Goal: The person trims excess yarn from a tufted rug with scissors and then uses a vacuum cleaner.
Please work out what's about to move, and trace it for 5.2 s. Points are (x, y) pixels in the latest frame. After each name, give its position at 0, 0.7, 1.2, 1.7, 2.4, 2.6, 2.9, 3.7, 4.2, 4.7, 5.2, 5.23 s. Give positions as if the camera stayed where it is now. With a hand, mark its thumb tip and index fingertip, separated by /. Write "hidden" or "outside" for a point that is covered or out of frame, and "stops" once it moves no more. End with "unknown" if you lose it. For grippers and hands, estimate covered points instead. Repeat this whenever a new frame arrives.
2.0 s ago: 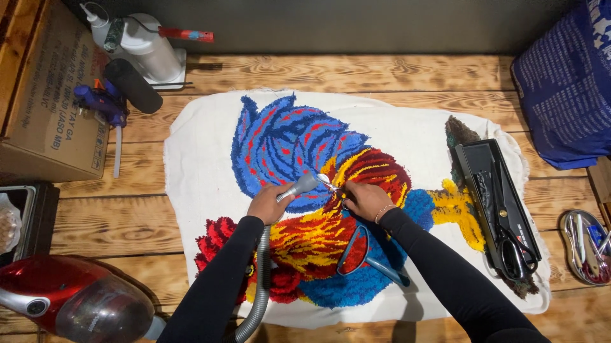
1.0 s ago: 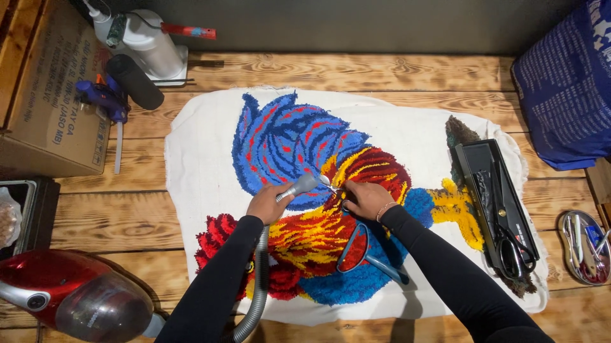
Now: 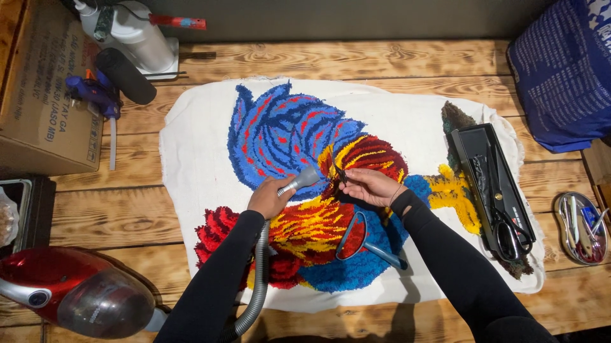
small silver duckbill scissors with dark handles: (341, 175) (340, 172) (334, 169) (336, 166) (336, 162) (335, 163) (335, 164) (341, 185) (342, 184) (336, 184) stops
left hand: (294, 191)/(294, 176) (298, 195)/(291, 176) (352, 198)/(342, 170) (360, 199)/(347, 173) (361, 201)/(348, 173) (361, 201)/(345, 171) (359, 199)/(338, 168) (302, 197)/(294, 180) stops
right hand: (350, 170)/(344, 176) (352, 163)/(341, 172) (337, 160)/(324, 170) (341, 155)/(330, 169) (341, 153)/(331, 166) (342, 153)/(329, 167) (343, 155)/(330, 165) (348, 202)/(356, 184) (354, 199)/(354, 180) (346, 195)/(348, 183) (344, 195)/(344, 175) (345, 192)/(345, 176)

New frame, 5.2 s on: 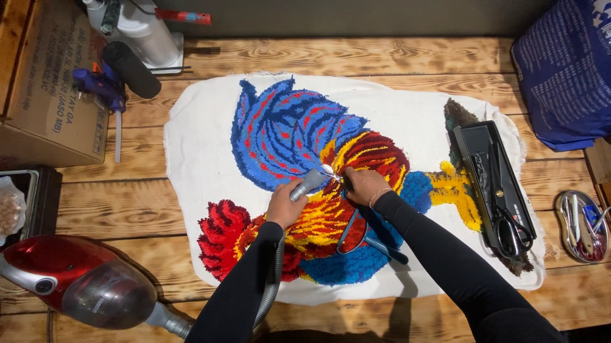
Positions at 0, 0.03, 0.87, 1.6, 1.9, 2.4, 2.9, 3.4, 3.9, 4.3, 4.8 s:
small silver duckbill scissors with dark handles: (338, 178) (338, 177) (337, 175) (336, 173) (334, 174) (336, 173) (332, 170) (329, 168) stops
grey vacuum hose with nozzle: (303, 189) (303, 188) (302, 186) (299, 186) (298, 186) (296, 185) (296, 185) (293, 184) stops
left hand: (305, 197)/(301, 179) (305, 197)/(301, 179) (304, 196)/(300, 178) (303, 194)/(298, 178) (301, 194)/(296, 178) (299, 194)/(293, 177) (298, 194)/(293, 176) (297, 193)/(291, 176) stops
right hand: (349, 192)/(349, 172) (349, 190)/(349, 173) (347, 184)/(348, 171) (348, 182)/(348, 170) (345, 189)/(346, 172) (343, 191)/(348, 169) (346, 181)/(343, 165) (345, 178)/(338, 161) (340, 174)/(337, 161) (339, 182)/(338, 161) (336, 184)/(336, 162)

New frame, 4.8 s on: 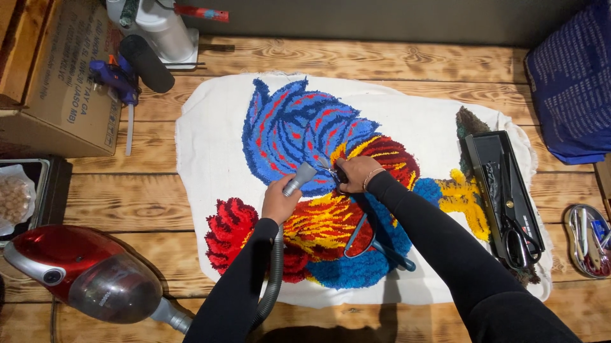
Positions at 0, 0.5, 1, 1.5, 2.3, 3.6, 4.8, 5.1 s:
right hand: (341, 187)/(342, 164) (342, 186)/(342, 164) (336, 191)/(341, 168) (334, 186)/(337, 169) (335, 185)/(336, 168) (332, 178)/(332, 160) (336, 177)/(333, 161) (333, 186)/(334, 163)

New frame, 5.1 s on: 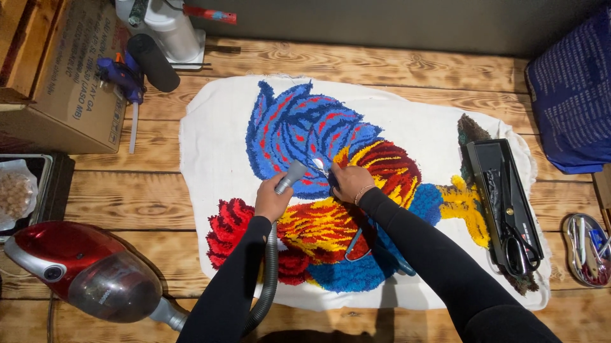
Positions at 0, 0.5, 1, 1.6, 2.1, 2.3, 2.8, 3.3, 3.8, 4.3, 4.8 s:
small silver duckbill scissors with dark handles: (326, 172) (325, 172) (331, 178) (328, 179) (326, 176) (323, 177) (321, 176) (318, 174) (316, 174) stops
right hand: (334, 188)/(335, 164) (332, 187)/(335, 168) (339, 194)/(343, 172) (334, 194)/(340, 175) (334, 189)/(336, 175) (328, 192)/(335, 175) (327, 193)/(335, 174) (324, 189)/(330, 176) (320, 191)/(328, 174) (319, 185)/(322, 169) (320, 184)/(322, 168)

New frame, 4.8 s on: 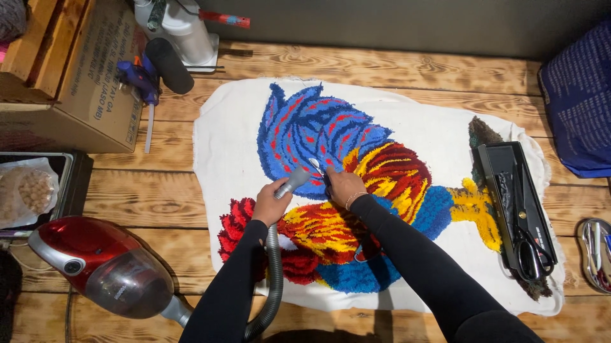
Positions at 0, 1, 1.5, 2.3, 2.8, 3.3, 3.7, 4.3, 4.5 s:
small silver duckbill scissors with dark handles: (323, 173) (319, 179) (317, 177) (315, 176) (312, 174) (310, 172) stops
right hand: (330, 187)/(332, 172) (326, 195)/(329, 180) (323, 193)/(327, 179) (321, 191)/(325, 176) (317, 191)/(322, 175) (314, 189)/(319, 174) (314, 189)/(320, 174) (313, 186)/(321, 171) (312, 183)/(317, 168)

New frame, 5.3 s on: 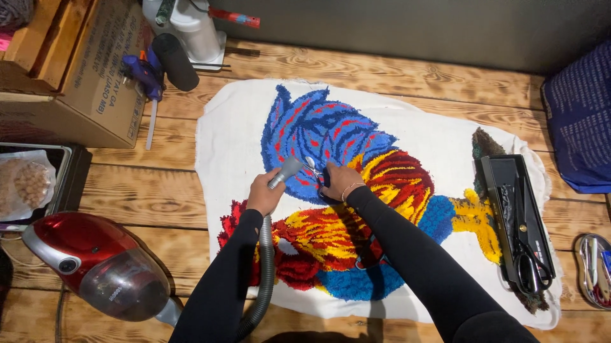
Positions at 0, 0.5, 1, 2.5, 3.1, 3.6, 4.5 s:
grey vacuum hose with nozzle: (282, 175) (280, 176) (280, 176) (275, 185) stops
left hand: (283, 184)/(279, 168) (281, 185)/(276, 169) (282, 185)/(277, 170) (275, 194)/(275, 178) stops
right hand: (323, 190)/(330, 165) (321, 186)/(327, 169) (320, 182)/(324, 167) (328, 191)/(330, 176) (324, 189)/(325, 174) stops

